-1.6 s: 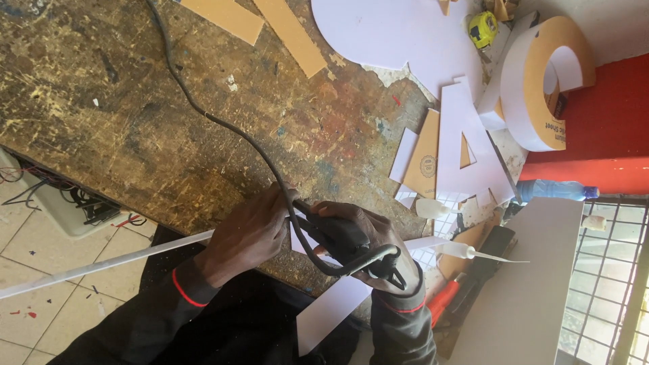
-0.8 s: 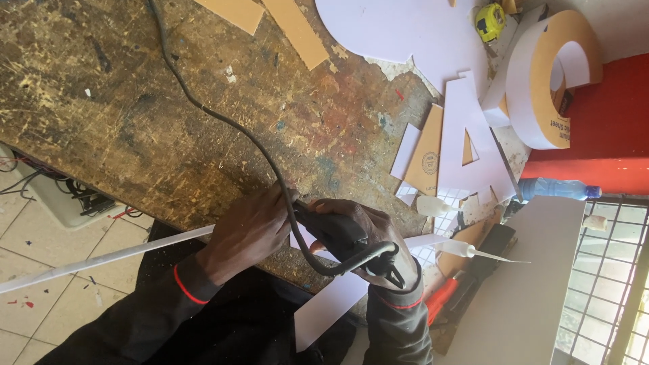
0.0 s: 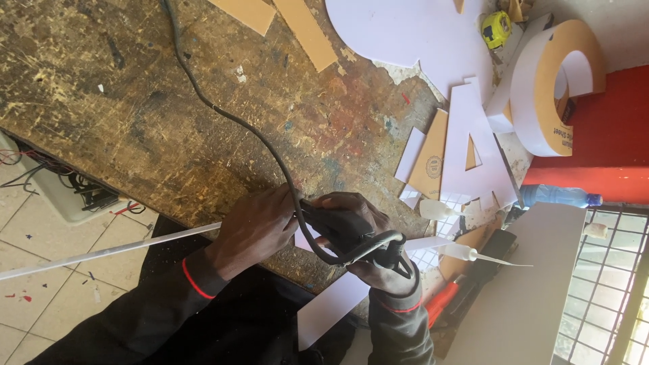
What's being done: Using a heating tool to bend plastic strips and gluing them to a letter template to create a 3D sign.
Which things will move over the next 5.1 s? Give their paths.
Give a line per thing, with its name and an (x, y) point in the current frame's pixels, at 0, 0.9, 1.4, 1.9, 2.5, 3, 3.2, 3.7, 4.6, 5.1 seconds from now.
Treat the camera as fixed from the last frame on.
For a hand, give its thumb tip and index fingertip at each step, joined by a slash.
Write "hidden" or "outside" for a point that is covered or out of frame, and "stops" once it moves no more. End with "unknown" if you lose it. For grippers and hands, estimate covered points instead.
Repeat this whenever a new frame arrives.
black corded heating tool: (345, 229) (347, 229) (348, 230) (346, 232) (348, 229) (355, 211) (357, 206) (359, 206) (371, 189) (372, 189)
long white plastic strip: (137, 244) (141, 245) (142, 243) (139, 247) (148, 263) (152, 280) (153, 278) (160, 253) (179, 214) (187, 212)
left hand: (299, 209)/(294, 205) (299, 214)/(295, 208) (292, 217)/(292, 207) (287, 212)/(293, 197) (304, 252)/(315, 244) (301, 234)/(309, 238) (307, 232)/(310, 232) (268, 208)/(290, 195) (292, 192)/(307, 188) (299, 187)/(307, 184)
right hand: (331, 270)/(323, 208) (320, 246)/(326, 209) (313, 238)/(324, 210) (328, 258)/(324, 217) (326, 233)/(322, 214) (325, 226)/(330, 205) (329, 223)/(333, 203) (329, 225)/(333, 204) (347, 210)/(362, 188) (347, 210)/(360, 181)

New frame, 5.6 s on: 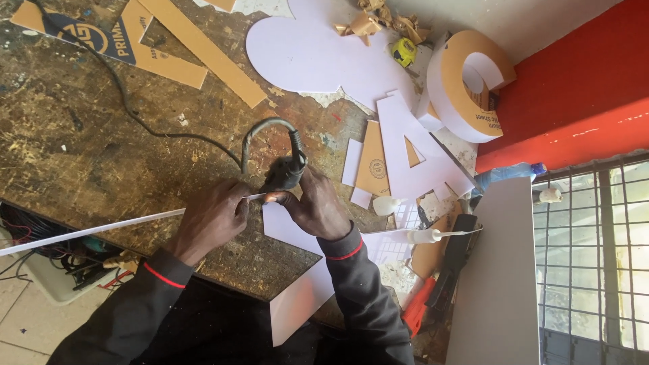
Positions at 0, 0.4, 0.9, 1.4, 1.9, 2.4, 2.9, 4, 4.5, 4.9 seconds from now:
white letter Y template: (329, 254) (329, 254) (329, 254) (326, 264) (322, 270) (323, 263) stops
left hand: (242, 200)/(248, 199) (244, 211)/(253, 210) (309, 256)/(327, 236) (318, 235)/(326, 232) (305, 238)/(326, 231) (243, 201)/(255, 189) (244, 197)/(255, 188) (251, 201)/(253, 194) stops
right hand: (268, 196)/(274, 173) (265, 197)/(274, 169) (273, 194)/(276, 163) (268, 195)/(280, 161) (267, 188)/(282, 162) (261, 189)/(278, 170) (261, 190)/(279, 172) (262, 190)/(276, 163) stops

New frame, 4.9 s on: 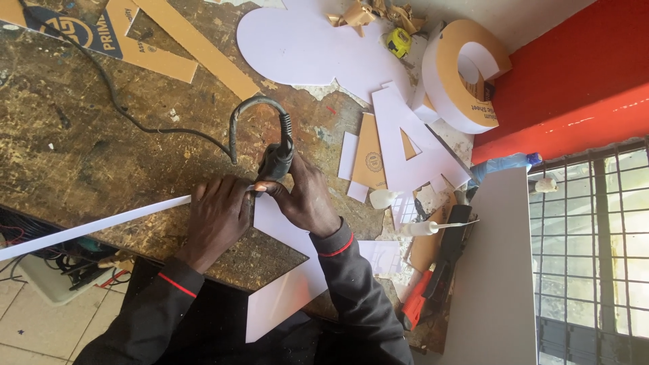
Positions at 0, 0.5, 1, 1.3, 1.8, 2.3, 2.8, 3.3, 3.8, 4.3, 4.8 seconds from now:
long white plastic strip: (125, 216) (126, 216) (125, 216) (120, 217) (115, 221) (112, 221) (115, 221) (114, 220) (119, 219) (124, 218) (127, 218)
left hand: (246, 194)/(249, 184) (246, 196)/(249, 185) (247, 195)/(250, 184) (245, 196)/(250, 186) (227, 197)/(248, 184) (226, 201)/(250, 185) (228, 199)/(251, 187) (248, 198)/(251, 180) (269, 197)/(277, 148) (283, 186)/(283, 150) (281, 184)/(281, 146)

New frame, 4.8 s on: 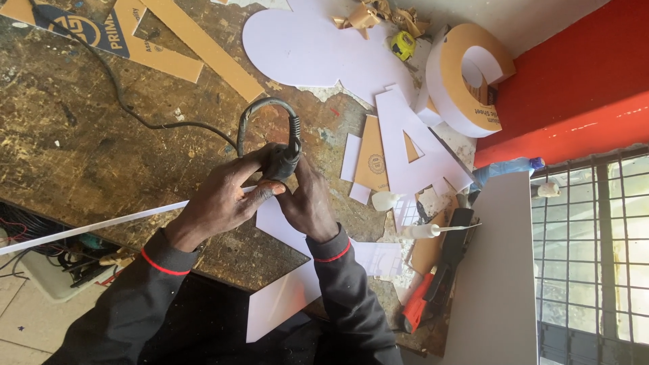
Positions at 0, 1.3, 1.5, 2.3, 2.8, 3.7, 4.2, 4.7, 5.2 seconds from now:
long white plastic strip: (132, 217) (133, 215) (134, 215) (126, 219) (121, 220) (126, 246) (122, 262) (117, 274) (119, 288)
left hand: (285, 185)/(286, 147) (284, 186)/(285, 148) (283, 185)/(285, 148) (237, 197)/(249, 173) (222, 203)/(242, 191) (223, 210)/(241, 195) (226, 212)/(245, 197) (224, 214)/(245, 197) (229, 216)/(246, 196)
right hand: (270, 180)/(277, 154) (267, 180)/(276, 160) (267, 180)/(275, 161) (260, 181)/(271, 165) (258, 182)/(269, 166) stops

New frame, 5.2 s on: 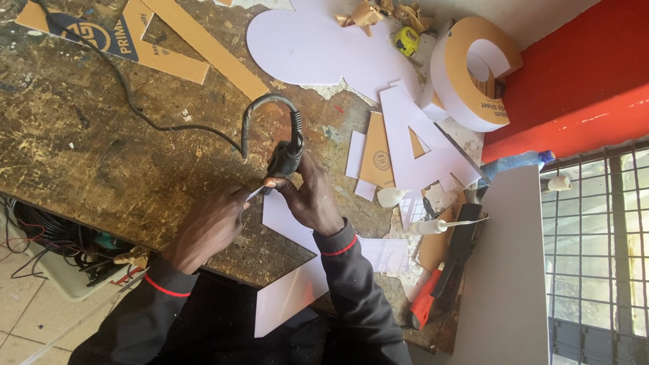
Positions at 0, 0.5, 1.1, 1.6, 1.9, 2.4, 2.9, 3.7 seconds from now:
black corded heating tool: (284, 160) (285, 160) (286, 160) (283, 159) (282, 159) (284, 159) (286, 159) (279, 125)
long white plastic strip: (132, 283) (254, 196) (257, 194) (256, 195) (258, 196) (210, 281) (215, 277) (211, 282)
left hand: (236, 214)/(252, 194) (241, 217)/(250, 199) (246, 224)/(253, 197) (240, 220)/(249, 199) (242, 218)/(251, 202) (250, 215)/(254, 209) (256, 216)/(259, 212) (254, 211)/(254, 207)
right hand: (267, 181)/(278, 167) (265, 182)/(277, 168) (264, 180)/(274, 165) (267, 181)/(280, 166) (265, 181)/(278, 165) (267, 181)/(275, 164) (267, 179)/(271, 160) (293, 140)/(294, 116)

